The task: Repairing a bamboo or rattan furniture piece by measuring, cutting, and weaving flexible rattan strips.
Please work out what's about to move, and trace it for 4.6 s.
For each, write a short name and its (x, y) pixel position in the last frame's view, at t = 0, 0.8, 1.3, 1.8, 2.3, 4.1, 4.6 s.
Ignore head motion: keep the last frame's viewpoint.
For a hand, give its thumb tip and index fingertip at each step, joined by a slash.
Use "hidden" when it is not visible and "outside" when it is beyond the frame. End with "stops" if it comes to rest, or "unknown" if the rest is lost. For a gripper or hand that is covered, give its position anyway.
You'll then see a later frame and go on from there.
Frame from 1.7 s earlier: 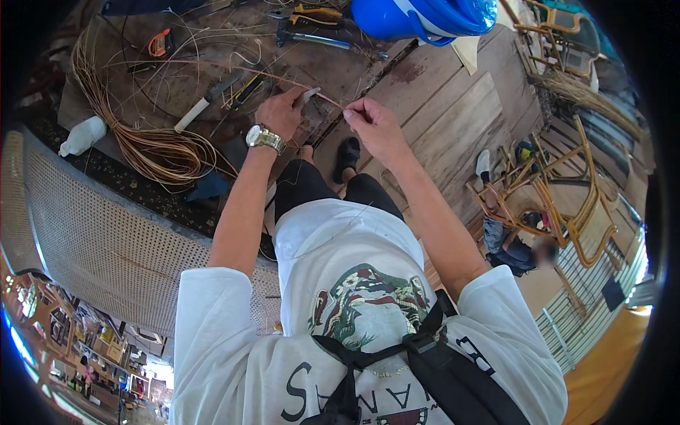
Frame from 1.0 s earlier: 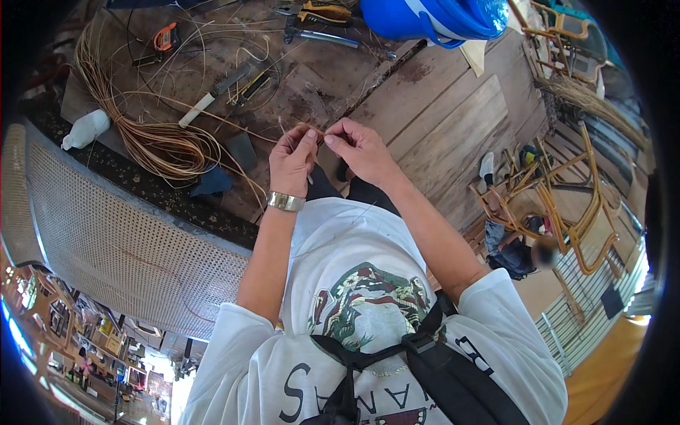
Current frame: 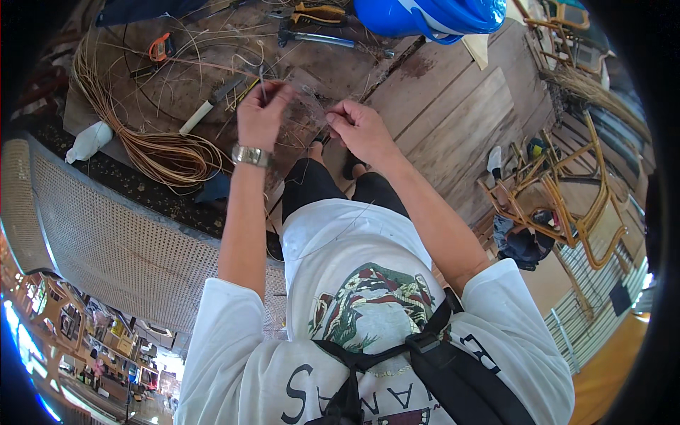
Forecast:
long thin rattan strip: (239, 71) (296, 87) (323, 105) (318, 96) (356, 124) (416, 194) (423, 142)
flat steel knife blade: (262, 87) (261, 98) (302, 98) (301, 94) (298, 92) (311, 91) (404, 173)
left hand: (288, 89)/(289, 88) (270, 97)/(260, 97) (298, 104)/(293, 105) (297, 99)/(291, 99) (294, 95)/(288, 95) (298, 100)/(287, 100) (416, 184)/(409, 178)
right hand: (329, 118)/(327, 119) (337, 118)/(339, 114) (339, 114)/(341, 112) (333, 109)/(339, 112) (431, 197)/(435, 195) (484, 254)/(489, 246) (429, 187)/(421, 173)

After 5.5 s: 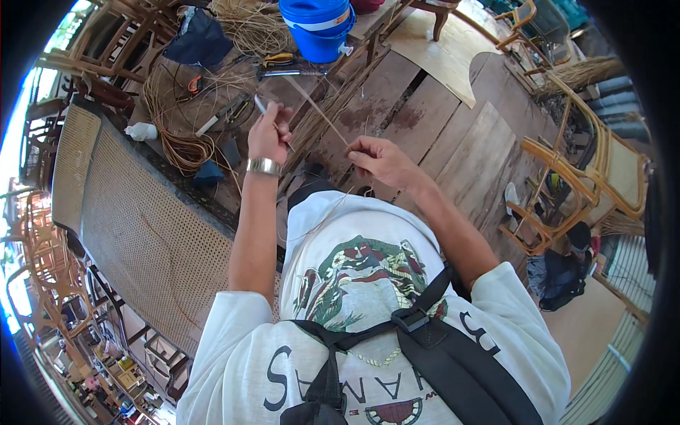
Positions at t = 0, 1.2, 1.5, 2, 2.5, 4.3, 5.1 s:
long thin rattan strip: (322, 114) (303, 100) (286, 78) (342, 92) (300, 61) (198, 232) (305, 354)
flat steel knife blade: (263, 109) (269, 113) (267, 98) (297, 89) (243, 114) (243, 251) (334, 342)
left hand: (277, 106)/(281, 109) (281, 103)/(287, 102) (283, 91)/(289, 92) (302, 93)/(299, 90) (260, 119)/(264, 113) (258, 234)/(262, 234) (326, 334)/(327, 329)
right hand: (352, 157)/(346, 157) (325, 132)/(321, 133) (317, 115)/(314, 117) (316, 99)/(314, 107) (312, 90)/(310, 96) (272, 164)/(270, 164) (273, 333)/(268, 332)

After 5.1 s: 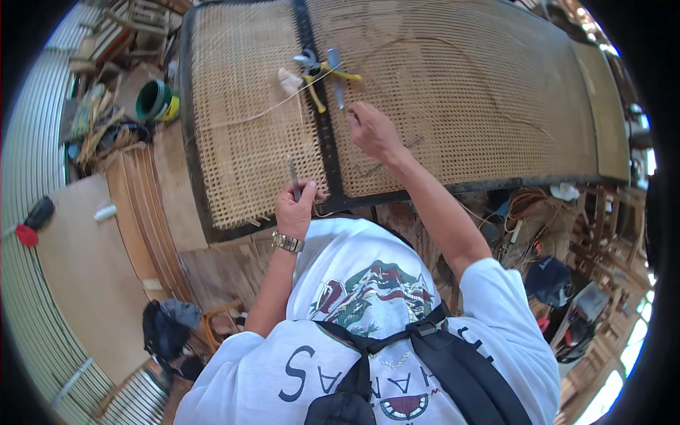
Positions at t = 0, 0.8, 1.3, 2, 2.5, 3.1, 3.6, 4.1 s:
long thin rattan strip: (301, 133) (282, 127) (319, 110) (474, 202) (445, 251) (357, 187) (402, 201) (457, 244)
flat steel knife blade: (294, 181) (272, 177) (295, 151) (431, 213) (435, 242) (318, 146) (323, 71) (454, 47)
yellow-handled pruning shears: (319, 74) (324, 61) (448, 156) (456, 275) (454, 276) (424, 131) (420, 142) (420, 142)
left hand: (312, 183)/(314, 185) (291, 183)/(293, 184) (312, 160)/(313, 164) (434, 232)/(432, 233) (434, 261)/(432, 259) (335, 155)/(332, 161) (339, 84)/(335, 85) (458, 62)/(453, 61)
right hand: (351, 120)/(356, 114) (330, 66)/(341, 63) (476, 158)/(468, 162) (450, 290)/(450, 264) (445, 285)/(442, 266) (401, 142)/(419, 121) (437, 285)/(432, 286) (438, 343)/(435, 344)

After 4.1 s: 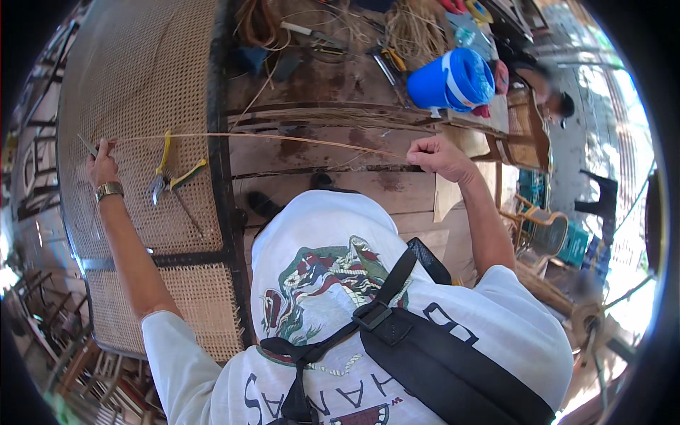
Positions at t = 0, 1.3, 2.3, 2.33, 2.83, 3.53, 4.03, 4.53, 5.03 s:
long thin rattan strip: (266, 136) (201, 123) (180, 198) (180, 202) (179, 216) (181, 219) (188, 191) (224, 87) (241, 70)
flat steel knife blade: (89, 147) (123, 150) (200, 238) (201, 246) (208, 248) (215, 251) (215, 213) (223, 100) (245, 80)
small blue cloth: (251, 58) (251, 58) (251, 58) (251, 58) (269, 30) (326, 22) stops
black metal spokeshave: hidden hidden hidden hidden hidden hidden hidden (291, 47) (314, 43)
left hand: (102, 139)/(103, 142) (128, 153)/(142, 150) (206, 231)/(212, 227) (207, 237)/(214, 233) (214, 240)/(221, 235) (221, 241)/(225, 236) (228, 207)/(232, 204) (234, 97)/(240, 100) (263, 73)/(269, 79)
right hand: (410, 159)/(412, 163) (273, 141)/(272, 139) (286, 94)/(284, 88) (280, 89)/(277, 82) (274, 31)/(274, 27) (276, 44)/(279, 43) (241, 69)/(250, 64) (291, 55)/(293, 63) (324, 49)/(327, 53)

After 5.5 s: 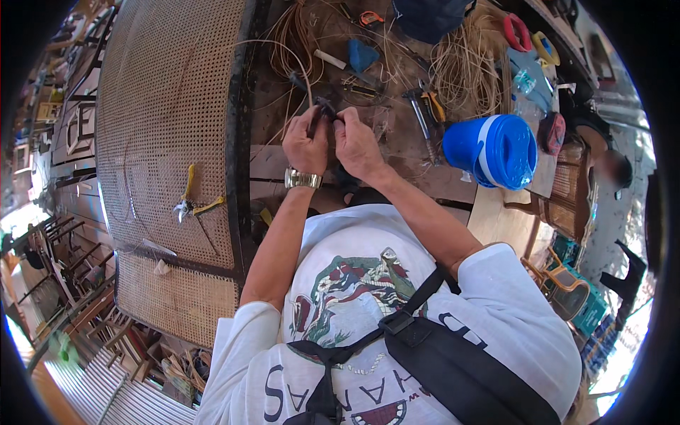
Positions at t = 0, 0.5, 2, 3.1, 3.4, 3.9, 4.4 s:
long thin rattan strip: (303, 70) (251, 104) (277, 95) (235, 215) (200, 245) (133, 242) (225, 256)
flat steel knife blade: (248, 146) (237, 163) (284, 128) (231, 241) (223, 264) (183, 256) (183, 256)
black metal spokeshave: (323, 108) (358, 121) (375, 128) (289, 258) (310, 243) (340, 243) (280, 270)
left hand: (324, 119)/(314, 108) (259, 160)/(257, 166) (310, 125)/(306, 132) (278, 250)/(280, 247) (227, 255)/(234, 252) (123, 255)/(124, 248) (231, 263)/(233, 257)
right hand: (338, 122)/(343, 116) (364, 133)/(369, 132) (390, 137)/(397, 137) (287, 259)/(295, 254) (318, 243)/(326, 246) (349, 240)/(355, 243) (282, 267)/(284, 261)

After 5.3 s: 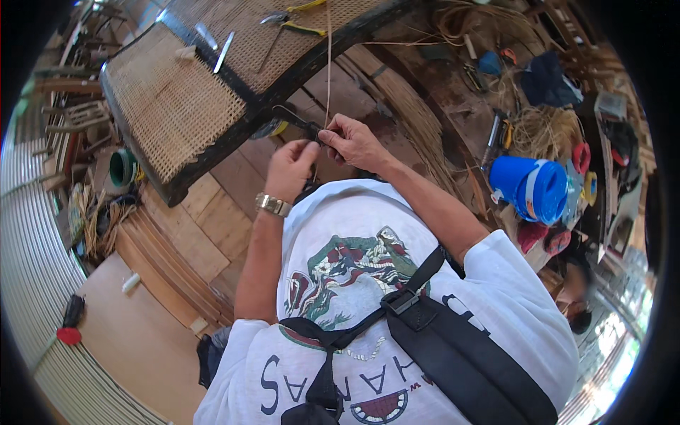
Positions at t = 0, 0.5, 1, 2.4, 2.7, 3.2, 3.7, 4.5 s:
long thin rattan strip: (328, 85) (299, 101) (293, 102) (305, 87) (301, 84) (311, 130) (327, 106) (408, 87)
black metal spokeshave: (316, 132) (283, 152) (276, 159) (290, 112) (277, 148) (325, 90) (307, 132) (387, 102)
left hand: (311, 143)/(313, 148) (292, 168)/(289, 170) (283, 174)/(288, 182) (256, 222)/(242, 213) (284, 154)/(288, 166) (250, 234)/(249, 238) (308, 141)/(309, 152) (242, 180)/(246, 175)
right hand: (322, 134)/(328, 140) (291, 150)/(299, 156) (285, 158)/(295, 164) (297, 107)/(307, 114) (282, 141)/(293, 148) (335, 86)/(342, 94) (313, 129)/(322, 138) (403, 107)/(410, 96)

